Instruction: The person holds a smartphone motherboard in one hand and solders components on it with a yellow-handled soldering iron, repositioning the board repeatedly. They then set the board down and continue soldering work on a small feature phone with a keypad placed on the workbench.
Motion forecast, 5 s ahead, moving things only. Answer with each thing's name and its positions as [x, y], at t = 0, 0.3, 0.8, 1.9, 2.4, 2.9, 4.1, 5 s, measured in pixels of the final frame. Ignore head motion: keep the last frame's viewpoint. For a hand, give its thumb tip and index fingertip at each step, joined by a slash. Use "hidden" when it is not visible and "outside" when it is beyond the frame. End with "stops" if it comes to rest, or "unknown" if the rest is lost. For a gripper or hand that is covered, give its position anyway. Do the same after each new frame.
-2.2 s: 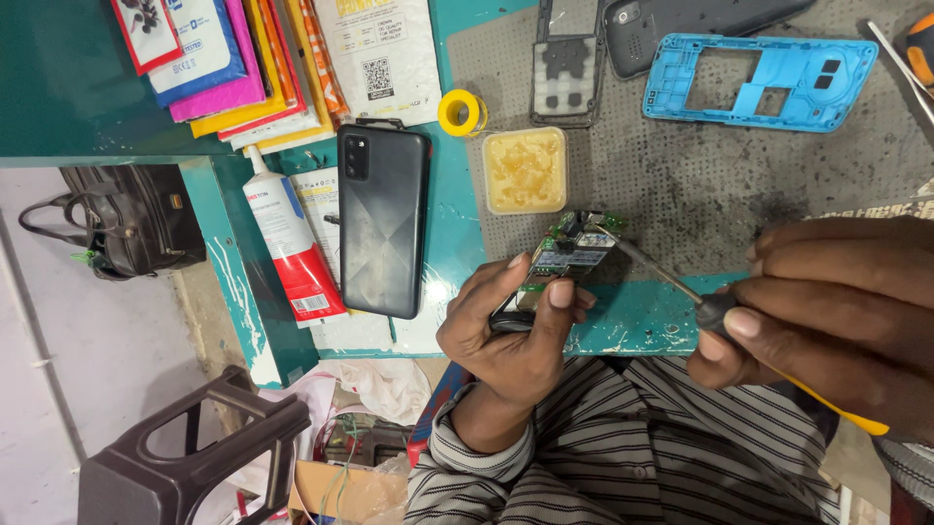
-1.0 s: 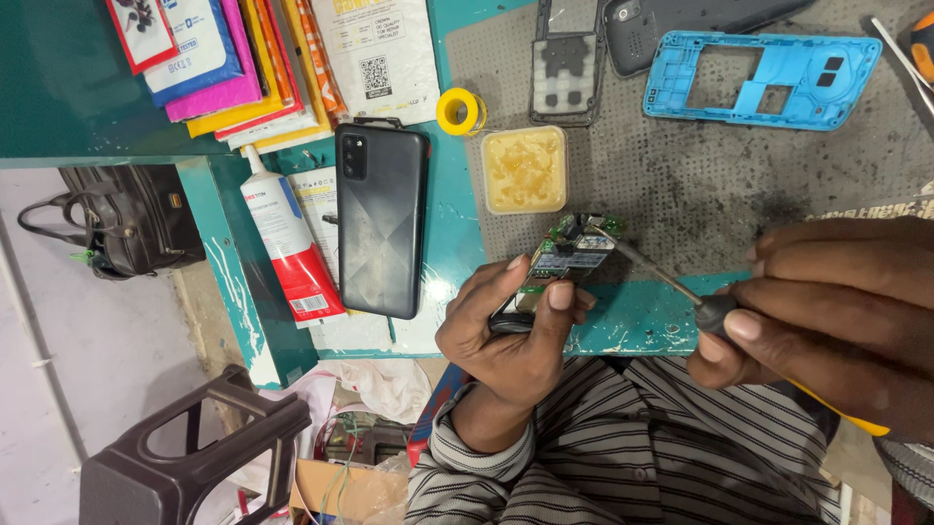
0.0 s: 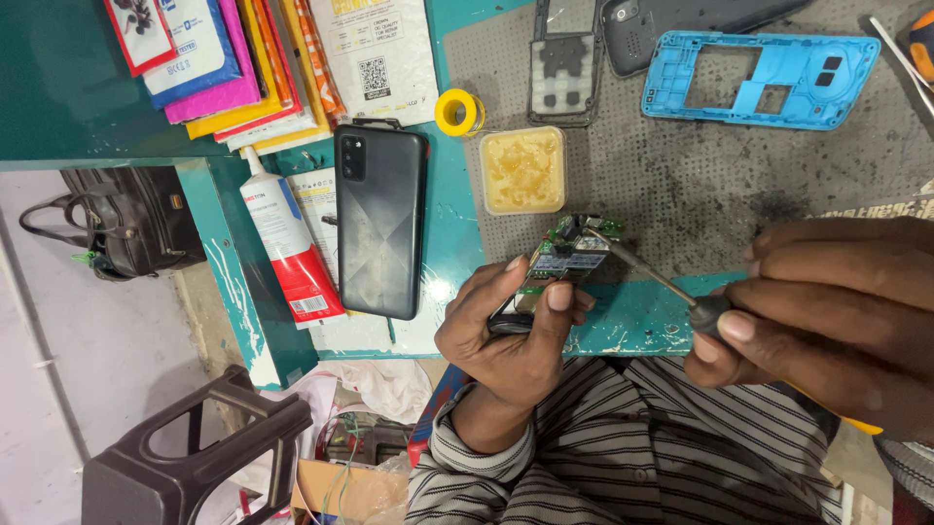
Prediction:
feature phone circuit board with screen and keypad: [552, 270] [552, 270] [553, 268] [553, 269] [556, 267] [566, 213] [593, 197] [605, 206]
yellow-handled soldering iron: [715, 316] [716, 316] [717, 313] [718, 314] [779, 345] [771, 224] [782, 237] [780, 244]
left hand: [557, 287]/[522, 260] [557, 288]/[524, 257] [558, 287]/[525, 257] [559, 288]/[523, 256] [558, 286]/[522, 257] [573, 224]/[546, 192] [600, 207]/[581, 172] [614, 213]/[595, 177]
right hand: [700, 373]/[712, 338] [696, 367]/[712, 336] [693, 361]/[712, 334] [691, 353]/[716, 334] [713, 363]/[754, 356] [732, 219]/[796, 220] [749, 233]/[807, 222] [754, 239]/[810, 229]

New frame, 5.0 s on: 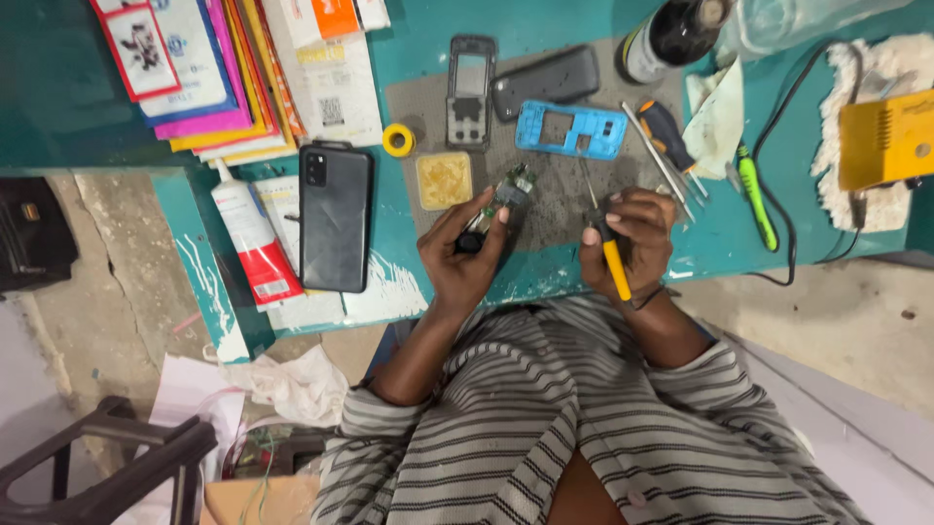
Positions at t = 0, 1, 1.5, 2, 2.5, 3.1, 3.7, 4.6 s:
feature phone circuit board with screen and keypad: [496, 207] [490, 210] [526, 256] [536, 277] [533, 288] [526, 284] [533, 267] [528, 251]
yellow-handled soldering iron: [603, 229] [611, 189] [629, 214] [640, 223] [644, 211] [641, 205] [641, 209] [629, 214]
left hand: [503, 212]/[488, 186] [492, 222]/[459, 180] [517, 265]/[499, 234] [534, 315]/[497, 245] [532, 324]/[497, 276] [530, 318]/[499, 271] [531, 302]/[505, 256] [523, 279]/[466, 210]
right hand: [589, 227]/[617, 219] [587, 204]/[597, 186] [575, 261]/[613, 223] [585, 291]/[633, 236] [618, 260]/[646, 210] [602, 252]/[640, 202] [606, 258]/[639, 210] [585, 260]/[625, 220]

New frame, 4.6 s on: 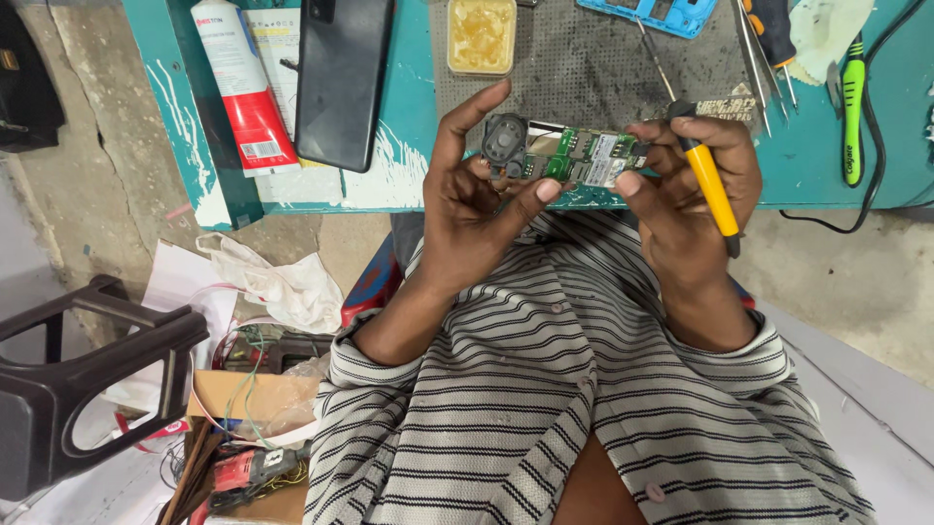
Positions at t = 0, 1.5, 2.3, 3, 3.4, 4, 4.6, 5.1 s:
feature phone circuit board with screen and keypad: [563, 152] [530, 120] [530, 120] [530, 120] [530, 118] [543, 117] stops
yellow-handled soldering iron: [687, 127] [625, 184] [434, 130] [465, 144] [462, 143] [426, 138] [443, 140] [447, 142]
small metal blade: [833, 85] [833, 85] [833, 85] [824, 82] hidden hidden [482, 17] [482, 22]
left hand: [552, 183]/[500, 86] [602, 239]/[592, 205] [449, 158]/[465, 156] [517, 175]/[475, 152] [511, 171]/[476, 151] [490, 151]/[469, 154] [503, 155]/[471, 164] [505, 155]/[476, 163]
right hand: [622, 178]/[681, 133] [611, 210]/[649, 192] [728, 173]/[733, 173] [825, 119]/[833, 103] [842, 120]/[853, 110] [541, 34]/[542, 16] [497, 4]/outside [503, 5]/[517, 7]

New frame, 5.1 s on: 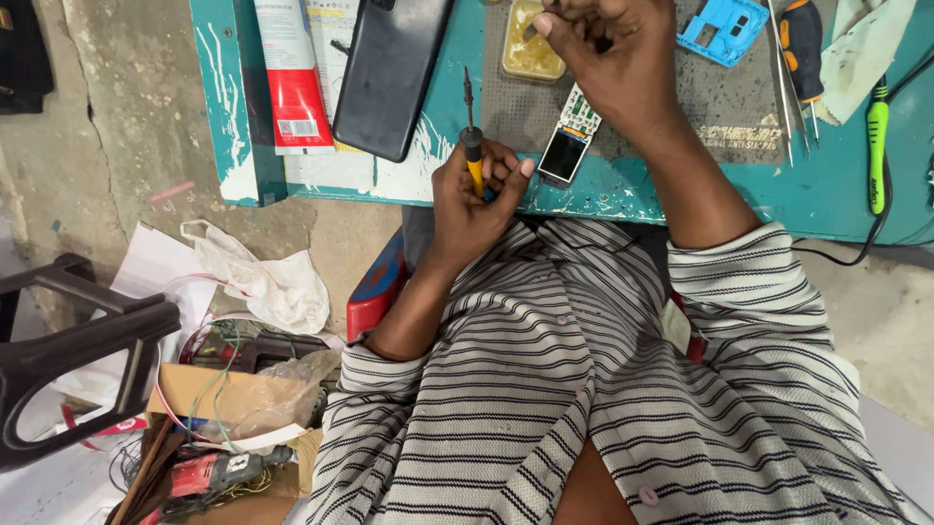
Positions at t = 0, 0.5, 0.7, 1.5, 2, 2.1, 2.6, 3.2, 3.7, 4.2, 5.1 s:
feature phone circuit board with screen and keypad: [572, 131] [568, 131] [564, 130] [565, 128] [565, 129] [565, 128] [560, 132] [561, 128] [561, 128] [572, 133] [613, 122]
yellow-handled soldering iron: [473, 146] [522, 146] [525, 148] [523, 147] [523, 147] [522, 146] [527, 148] [587, 159] [712, 172] [807, 153] [708, 114]
small metal blade: [530, 32] [672, 109] [654, 117] [611, 124] [631, 118] [624, 110] [711, 114] [857, 121] stops
left hand: [528, 164]/[499, 170] [569, 185]/[521, 152] [563, 181]/[525, 149] [555, 177]/[518, 168] [554, 178]/[515, 172] [554, 179]/[515, 172] [560, 178]/[527, 138] [602, 179]/[628, 183] [653, 216]/[651, 182] [557, 156]/[566, 85] [596, 198]/[582, 175]
right hand: [544, 21]/[557, 24] [688, 101]/[701, 96] [657, 149]/[667, 147] [617, 149]/[621, 150] [646, 117]/[649, 118] [642, 115]/[644, 113] [737, 119]/[741, 126] [651, 205]/[688, 210] [690, 222]/[720, 218] [828, 208]/[812, 182] [648, 150]/[684, 135]

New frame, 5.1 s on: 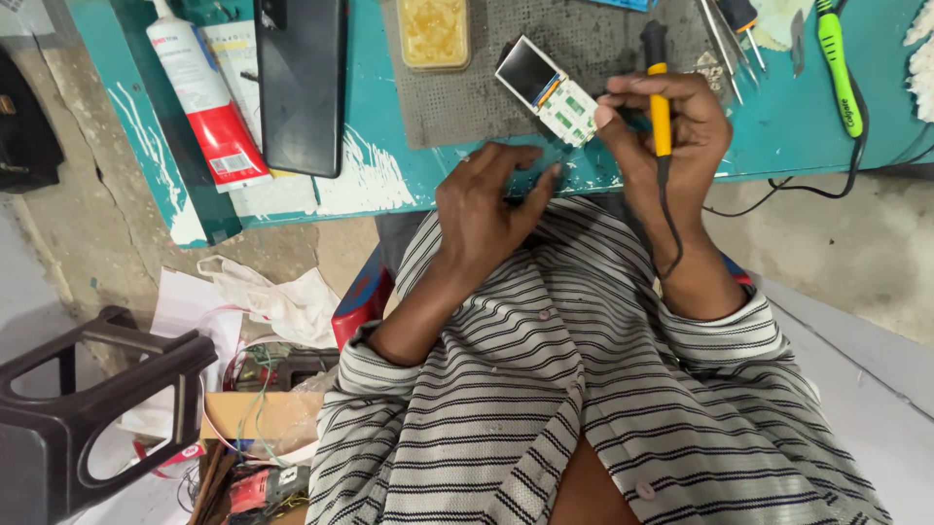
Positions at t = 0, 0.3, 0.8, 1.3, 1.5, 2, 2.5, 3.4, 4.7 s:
yellow-handled soldering iron: [657, 61] [651, 60] [630, 71] [715, 122] [718, 129] [703, 175] [633, 205] [629, 217] [635, 213]
left hand: [556, 173]/[536, 152] [560, 148]/[549, 134] [543, 152]/[536, 142] [546, 154]/[538, 138] [546, 152]/[539, 139] [547, 155]/[538, 141] [546, 164]/[549, 141] [551, 171]/[546, 160] [556, 172]/[549, 163]
right hand: [602, 112]/[635, 89] [597, 111]/[631, 90] [581, 112]/[596, 98] [771, 145]/[725, 102] [774, 153]/[726, 122] [702, 187]/[713, 157] [617, 195]/[647, 196] [610, 208]/[639, 205] [621, 192]/[643, 205]

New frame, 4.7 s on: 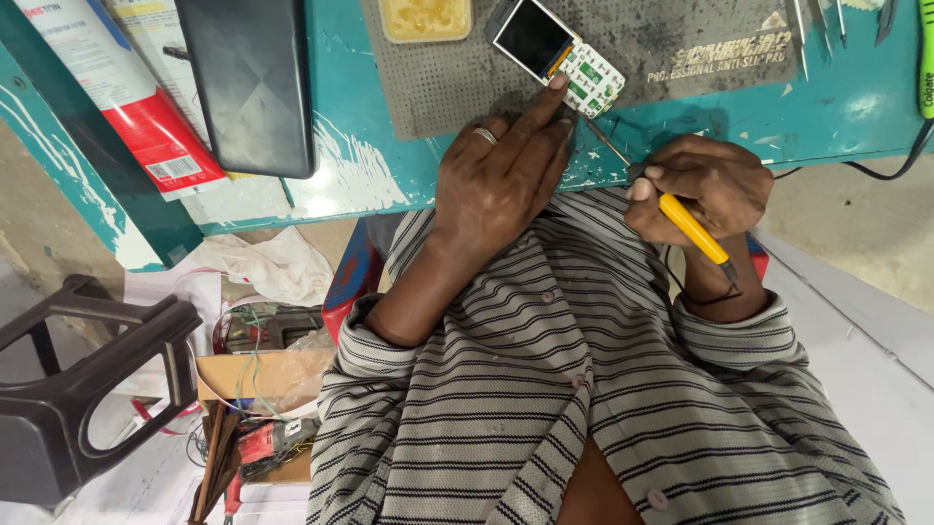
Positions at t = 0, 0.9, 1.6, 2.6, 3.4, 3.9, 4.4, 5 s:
feature phone circuit board with screen and keypad: [559, 57] [559, 57] [559, 57] [559, 57] [559, 57] [552, 58] [547, 62] [543, 67]
yellow-handled soldering iron: [652, 185] [652, 186] [652, 188] [720, 141] [684, 172] [686, 178] [663, 178] [655, 181]
left hand: [564, 138]/[557, 128] [563, 140]/[556, 129] [566, 138]/[557, 129] [573, 130]/[558, 119] [566, 129]/[552, 120] [553, 152]/[551, 128] stops
right hand: [637, 162]/[661, 175] [639, 164]/[666, 178] [640, 167]/[666, 175] [702, 148]/[736, 122] [659, 167]/[689, 154] [667, 169]/[696, 157] [646, 170]/[669, 157] [638, 173]/[660, 159]

